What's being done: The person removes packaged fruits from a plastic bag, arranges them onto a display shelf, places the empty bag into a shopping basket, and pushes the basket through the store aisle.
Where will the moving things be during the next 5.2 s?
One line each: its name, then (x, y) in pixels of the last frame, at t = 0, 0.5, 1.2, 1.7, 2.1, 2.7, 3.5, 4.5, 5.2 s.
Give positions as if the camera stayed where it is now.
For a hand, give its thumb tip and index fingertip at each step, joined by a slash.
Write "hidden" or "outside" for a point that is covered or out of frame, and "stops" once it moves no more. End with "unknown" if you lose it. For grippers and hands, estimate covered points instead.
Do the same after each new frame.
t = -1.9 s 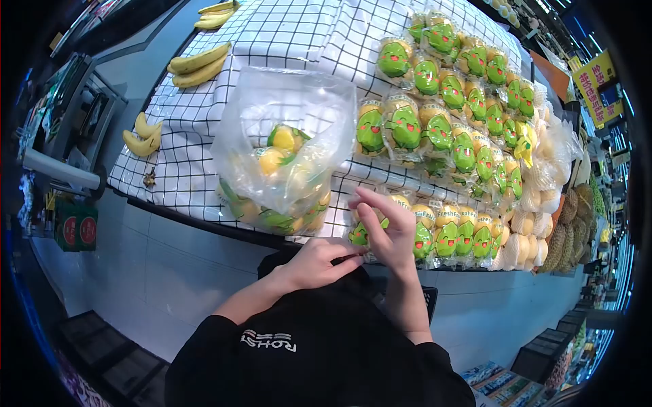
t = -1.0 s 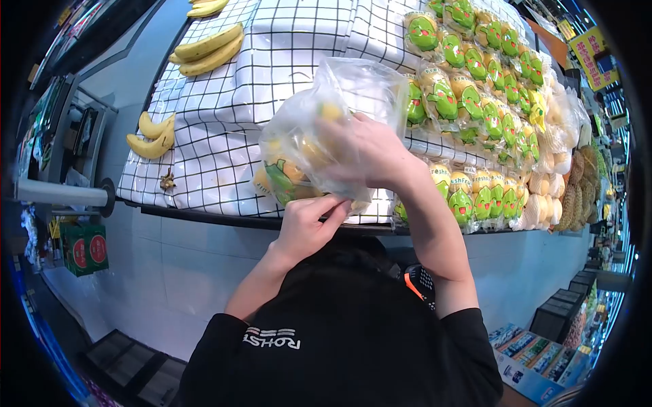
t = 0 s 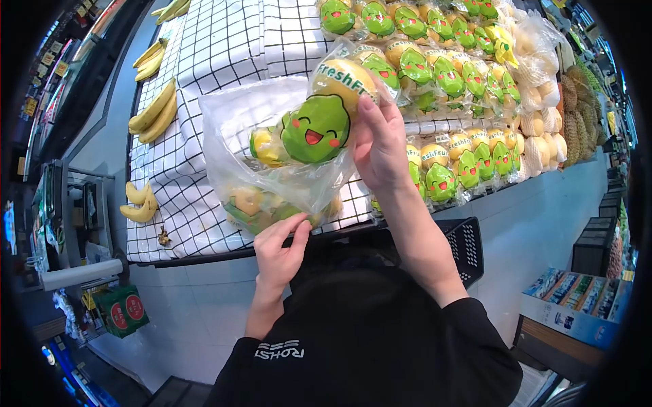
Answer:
large clear plastic bag: (273, 163) (282, 150) stops
FreshFruit pack with green cartoon: (328, 112) (387, 138) (424, 161) (436, 151) (437, 150) (448, 158) (453, 155) (443, 153) (444, 149)
left hand: (307, 225)/(303, 217) (353, 222)/(344, 190) (426, 198)/(411, 163) (445, 180)/(422, 154) (436, 186)/(419, 152) (447, 160)/(427, 133) (448, 159)/(437, 142) (442, 151)/(430, 139) (435, 138)/(426, 129)
right hand: (359, 97)/(357, 69) (423, 105)/(396, 88) (441, 136)/(428, 119) (458, 121)/(439, 108) (458, 122)/(445, 109) (467, 131)/(449, 113) (470, 120)/(460, 111) (457, 185)/(459, 123) (463, 196)/(469, 128)

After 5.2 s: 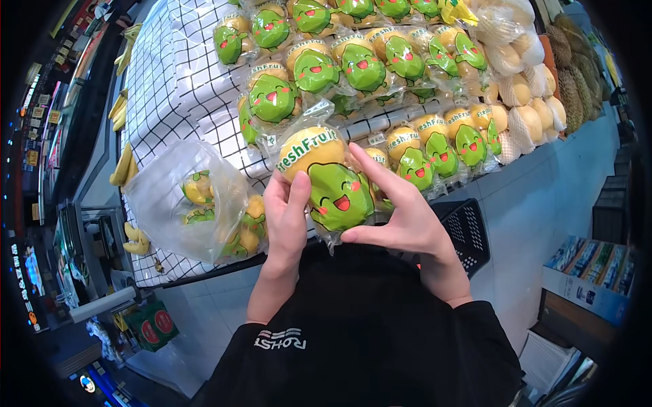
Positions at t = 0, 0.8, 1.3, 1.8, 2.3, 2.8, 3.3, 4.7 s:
FreshFruit pack with green cartoon: (326, 178) (421, 40) outside outside outside outside stops
left hand: (301, 173)/(309, 154) (425, 35)/(406, 22) outside outside outside outside outside (406, 82)/(394, 44)
right hand: (345, 237)/(354, 144) (436, 77)/(441, 39) (431, 12)/outside outside (417, 2)/outside (455, 14)/outside (452, 9)/outside (453, 25)/(456, 8)

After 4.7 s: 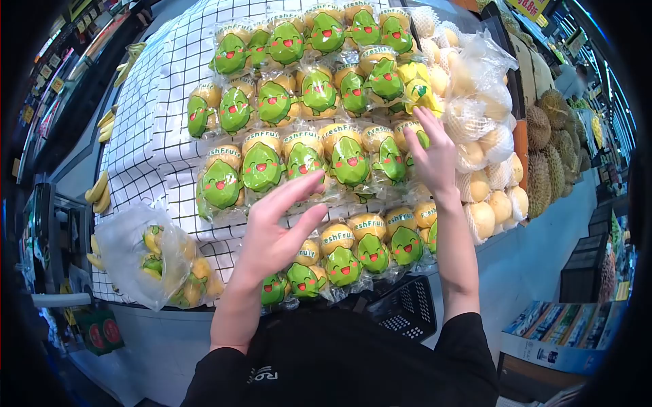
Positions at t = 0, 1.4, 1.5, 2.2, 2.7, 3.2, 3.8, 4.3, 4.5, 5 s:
FreshFruit pack with green cartoon: (154, 239) (153, 243) (154, 243) (144, 235) (156, 272) (169, 273) (172, 243) (184, 241) (185, 249) (155, 264)
left hand: (320, 212)/(319, 171) (175, 312)/(174, 304) (174, 312)/(174, 305) (135, 301)/(121, 276) (170, 304)/(132, 251) (176, 306)/(152, 254) (132, 234)/(146, 211) (165, 208)/(167, 198) (134, 242)/(131, 225) (123, 295)/(159, 254)
right hand: (407, 131)/(417, 109) (157, 255)/(148, 236) (158, 252)/(146, 233) (141, 254)/(132, 218) (137, 277)/(152, 240) (163, 280)/(170, 240) (164, 252)/(188, 207) (169, 262)/(192, 216) (167, 272)/(186, 229) (154, 299)/(138, 287)

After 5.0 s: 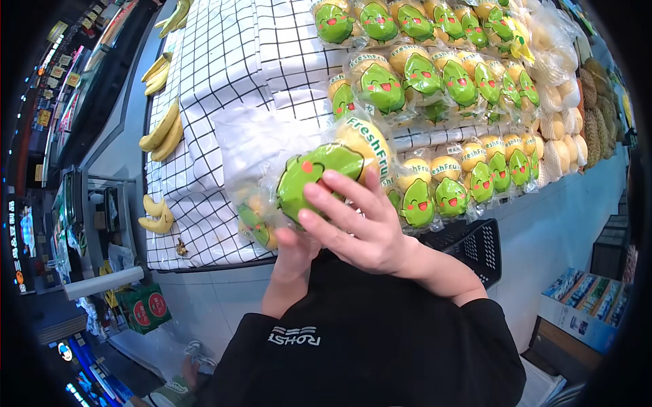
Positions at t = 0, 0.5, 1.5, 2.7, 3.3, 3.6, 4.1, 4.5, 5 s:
FreshFruit pack with green cartoon: (331, 171) (326, 181) (419, 158) (472, 16) (468, 3) (468, 7) stops
left hand: (267, 232)/(313, 167) (258, 231)/(294, 167) (420, 172)/(387, 130) (487, 16)/(448, 2) (480, 14)/outside (479, 28)/(470, 9) (473, 25)/(463, 7) (454, 10)/(442, 1) outside
right hand: (321, 227)/(303, 211) (361, 203)/(355, 182) (448, 178)/(447, 131) (492, 35)/(490, 18) (482, 27)/(484, 11) (484, 31)/(486, 13) (481, 29)/(483, 11) (484, 31)/(486, 13) (484, 35)/(484, 21)

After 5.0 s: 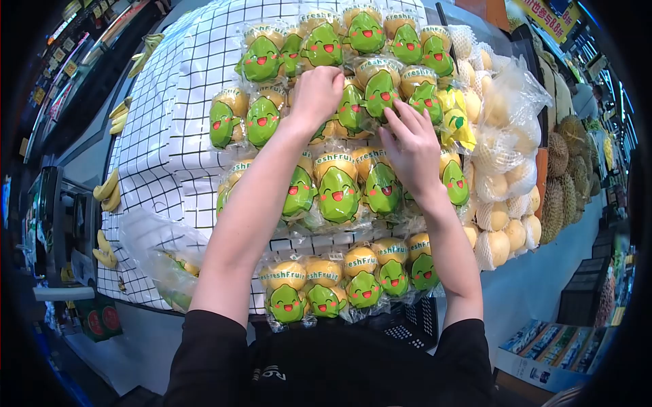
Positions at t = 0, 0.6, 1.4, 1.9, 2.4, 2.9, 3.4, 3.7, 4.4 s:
large clear plastic bag: (163, 263) (163, 263) (170, 272) (162, 280) (159, 284) (161, 281) (158, 268) stops
FreshFruit pack with green cartoon: hidden hidden (187, 278) (178, 292) (173, 290) (190, 258) (214, 268) (215, 275) (328, 133)
left hand: (343, 75)/(340, 71) (303, 140)/(299, 112) (199, 312)/(201, 313) (199, 318)/(198, 315) (195, 320)/(194, 321) (197, 317)/(196, 318) (201, 321)/(203, 317) (209, 318)/(208, 273) (325, 148)/(326, 148)
right hand: (386, 130)/(389, 111) (332, 182)/(331, 159) (182, 271)/(184, 264) (178, 309)/(178, 283) (167, 302)/(175, 280) (191, 244)/(191, 233) (253, 277)/(233, 254) (255, 300)/(244, 270) (339, 173)/(336, 178)

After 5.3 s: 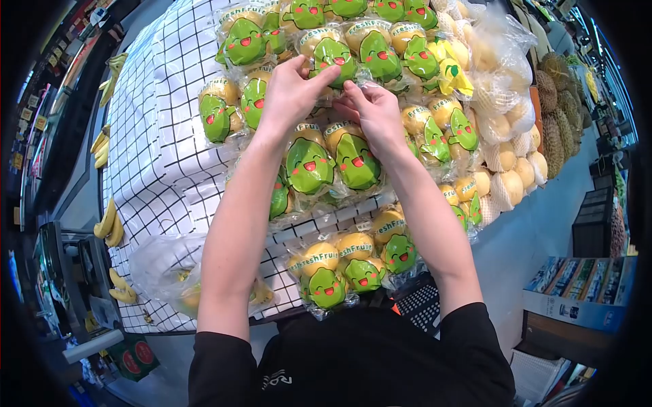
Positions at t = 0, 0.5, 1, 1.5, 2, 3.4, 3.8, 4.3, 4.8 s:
large clear plastic bag: (173, 275) (173, 275) (173, 275) (173, 275) (173, 275) (200, 277) (184, 291) stops
FreshFruit pack with green cartoon: hidden hidden hidden hidden hidden (219, 263) (237, 304) (241, 290) (251, 254)
left hand: (340, 72)/(303, 58) (344, 80)/(311, 73) (332, 86)/(306, 74) (279, 334)/(269, 318) (193, 330)/(187, 325) (187, 321)/(178, 303) (235, 347)/(205, 299) (236, 304)/(199, 259) (248, 261)/(211, 211)
right hand: (347, 82)/(341, 90) (338, 104)/(351, 66) (337, 101)/(347, 64) (304, 151)/(311, 112) (190, 264)/(180, 255) (232, 276)/(238, 240) (258, 342)/(280, 285) (278, 337)/(280, 278) (279, 306)/(275, 257)

